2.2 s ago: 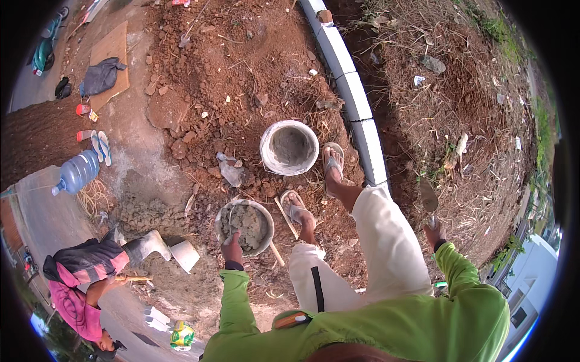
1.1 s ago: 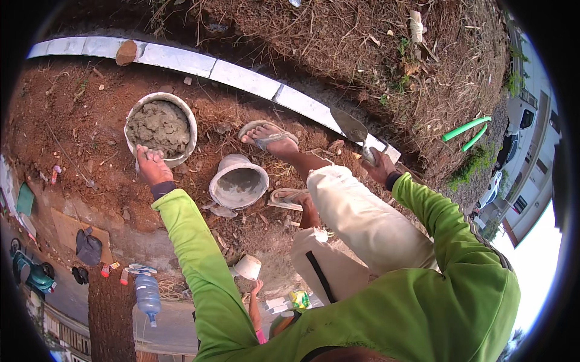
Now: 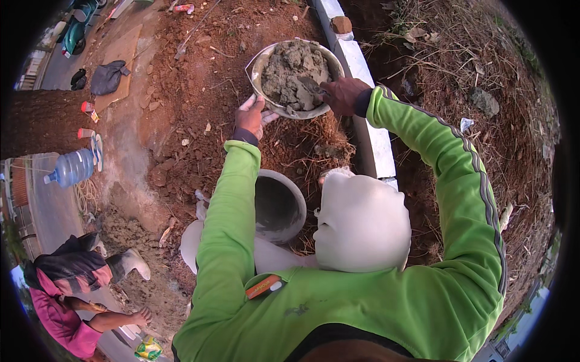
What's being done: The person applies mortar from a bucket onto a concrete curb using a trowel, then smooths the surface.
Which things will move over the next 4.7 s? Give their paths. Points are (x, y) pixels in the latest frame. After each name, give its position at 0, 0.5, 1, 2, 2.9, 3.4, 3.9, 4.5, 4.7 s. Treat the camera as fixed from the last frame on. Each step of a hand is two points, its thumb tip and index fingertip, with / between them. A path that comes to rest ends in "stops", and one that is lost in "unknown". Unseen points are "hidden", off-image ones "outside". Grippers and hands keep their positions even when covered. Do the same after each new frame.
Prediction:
white mortar bucket with wire handle: (297, 79) (298, 76) (284, 76) (293, 80) (290, 76) (289, 76) (298, 77) stops
metal masonry trowel: (315, 89) (318, 86) (432, 161) (307, 94) (445, 141) (425, 141) (327, 52) (324, 71) (314, 91)
left hand: (262, 95)/(264, 90) (261, 96)/(260, 90) (247, 94)/(245, 89) (259, 98)/(258, 93) (254, 96)/(249, 89) (255, 95)/(249, 90) (263, 93)/(259, 89) stops
right hand: (324, 95)/(328, 89) (328, 92)/(328, 94) (427, 184)/(436, 175) (321, 98)/(321, 91) (442, 158)/(448, 146) (420, 173)/(429, 164) (348, 72)/(351, 67) (344, 80)/(347, 76) (321, 96)/(330, 95)

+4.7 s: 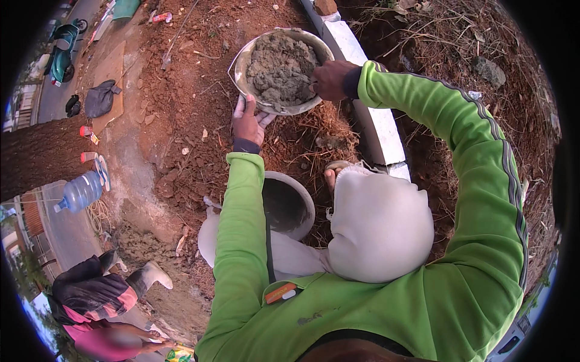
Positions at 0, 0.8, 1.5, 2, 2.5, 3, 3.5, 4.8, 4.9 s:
white mortar bucket with wire handle: (284, 71) (276, 71) (283, 71) (289, 69) (289, 68) (279, 71) (277, 70) (279, 103) (278, 104)
metal masonry trowel: (306, 81) (428, 71) (328, 46) (302, 85) (302, 75) (418, 59) (408, 46) (297, 87) (289, 133)
left hand: (251, 96)/(250, 90) (239, 97)/(236, 91) (247, 95)/(244, 90) (255, 91)/(253, 85) (252, 91)/(249, 85) (243, 96)/(237, 91) (243, 97)/(238, 91) (235, 99)/(236, 95) (233, 101)/(234, 96)
right hand: (314, 86)/(324, 83) (432, 93)/(434, 81) (357, 64)/(355, 53) (318, 87)/(319, 83) (311, 76)/(315, 83) (413, 84)/(417, 82) (403, 83)/(413, 73) (317, 105)/(318, 96) (303, 131)/(310, 127)

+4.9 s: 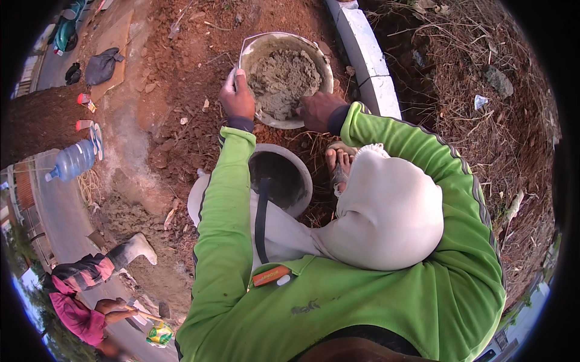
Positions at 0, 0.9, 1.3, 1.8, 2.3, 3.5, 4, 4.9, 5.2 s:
white mortar bucket with wire handle: (286, 80) (283, 80) (277, 82) (274, 85) (291, 81) (279, 83) (288, 83) stops
metal masonry trowel: (294, 110) (411, 34) (357, 41) (303, 61) (299, 104) (382, 45) (377, 36) (321, 77) (303, 104)
left hand: (241, 71)/(241, 68) (232, 74)/(234, 69) (229, 74)/(237, 67) (231, 77)/(239, 72) (246, 70)/(251, 64) (230, 78)/(241, 72) (236, 74)/(240, 70) (249, 68)/(253, 63) (243, 67)/(248, 62)
right hand: (308, 109)/(315, 107) (406, 57)/(413, 53) (366, 80)/(369, 69) (327, 85)/(329, 81) (302, 114)/(305, 116) (389, 70)/(392, 67) (378, 68)/(383, 59) (341, 85)/(344, 84) (306, 108)/(314, 111)

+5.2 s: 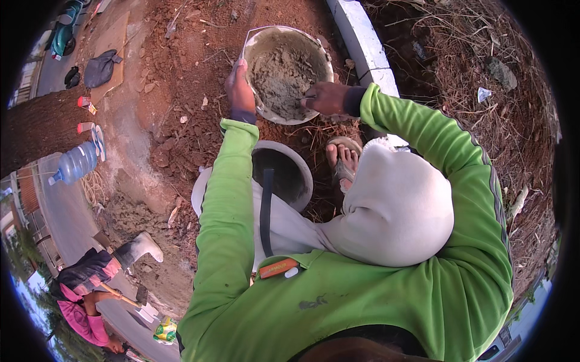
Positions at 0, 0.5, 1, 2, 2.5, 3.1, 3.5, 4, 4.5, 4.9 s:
white mortar bucket with wire handle: (287, 75) (274, 77) (273, 79) (284, 79) (281, 80) (271, 83) (271, 83) (289, 79) (288, 82) (272, 81)
metal masonry trowel: (302, 99) (307, 80) outside (313, 57) (288, 109) outside outside (290, 79) (295, 109) (303, 92)
left hand: (239, 64)/(244, 58) (223, 72)/(239, 63) (220, 73)/(237, 65) (243, 66)/(247, 62) (233, 71)/(238, 67) (221, 78)/(232, 71) (219, 79)/(232, 74) (251, 66)/(255, 63) (247, 68)/(251, 66) (223, 73)/(238, 68)
right hand: (305, 103)/(313, 105) (320, 85)/(316, 87) (383, 11)/(390, 7) (336, 78)/(338, 77) (296, 110)/(297, 109) (380, 2)/outside (359, 26)/(364, 19) (314, 90)/(316, 90) (298, 115)/(304, 114) (319, 104)/(309, 106)

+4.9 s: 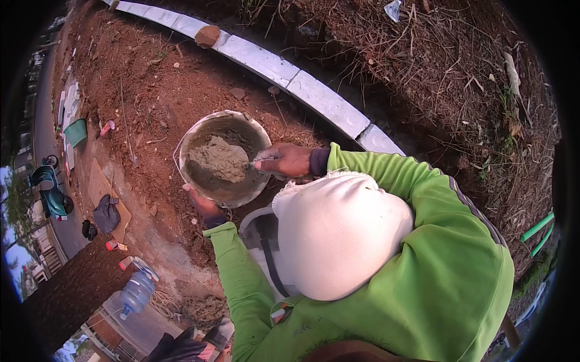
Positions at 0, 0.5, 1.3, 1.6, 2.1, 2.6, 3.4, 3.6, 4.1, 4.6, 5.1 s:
metal masonry trowel: (243, 163) (320, 55) (247, 173) (261, 152) (391, 126) (213, 150) (242, 160) (225, 132) (239, 170) (209, 85) (209, 14)
left hand: (185, 185)/(196, 167) (188, 183)/(192, 171) (199, 181)/(195, 172) (186, 185)/(193, 172) (190, 177)/(192, 172) (198, 173)/(207, 168) (203, 168)/(199, 156) (208, 169)/(203, 157) (193, 165)/(195, 156) (187, 186)/(194, 172) (193, 191)/(197, 183)
right hand: (259, 165)/(259, 166) (337, 86)/(335, 67) (256, 183)/(260, 181) (289, 168)/(282, 161) (408, 162)/(410, 141) (239, 156)/(242, 153) (260, 147)/(259, 142) (246, 141)/(250, 136) (254, 165)/(254, 163) (234, 97)/(228, 101) (227, 34)/(228, 26)

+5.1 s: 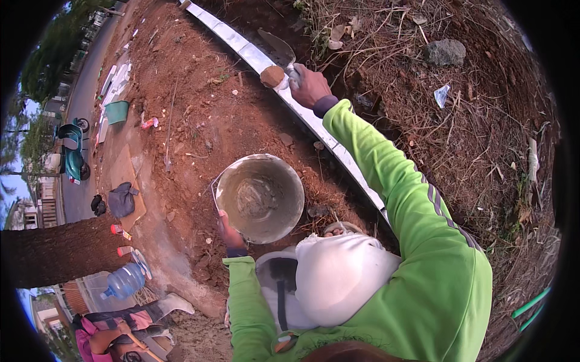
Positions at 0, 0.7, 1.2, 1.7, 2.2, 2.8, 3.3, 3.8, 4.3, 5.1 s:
white mortar bucket with wire handle: (259, 198) (270, 195) (267, 195) (271, 196) (271, 195) (269, 195) (269, 199) (255, 191) (238, 189) (252, 192)
metal masonry trowel: (283, 56) (288, 194) (271, 194) (265, 185) (272, 205) (278, 187) (270, 170) (270, 200) (287, 128) (269, 197)
left hand: (222, 214)/(226, 207) (239, 194)/(241, 185) (230, 201)/(240, 195) (236, 201)/(242, 196) (238, 200)/(241, 193) (239, 201)/(241, 194) (246, 203)/(243, 193) (223, 212)/(214, 194) (203, 214)/(211, 205) (221, 202)/(224, 194)
right hand: (295, 82)/(297, 73) (307, 196)/(309, 194) (294, 198)/(297, 190) (284, 193)/(288, 191) (291, 203)/(293, 201) (296, 195)/(299, 192) (290, 182)/(293, 182) (276, 205)/(283, 205) (299, 152)/(295, 155) (300, 205)/(293, 193)

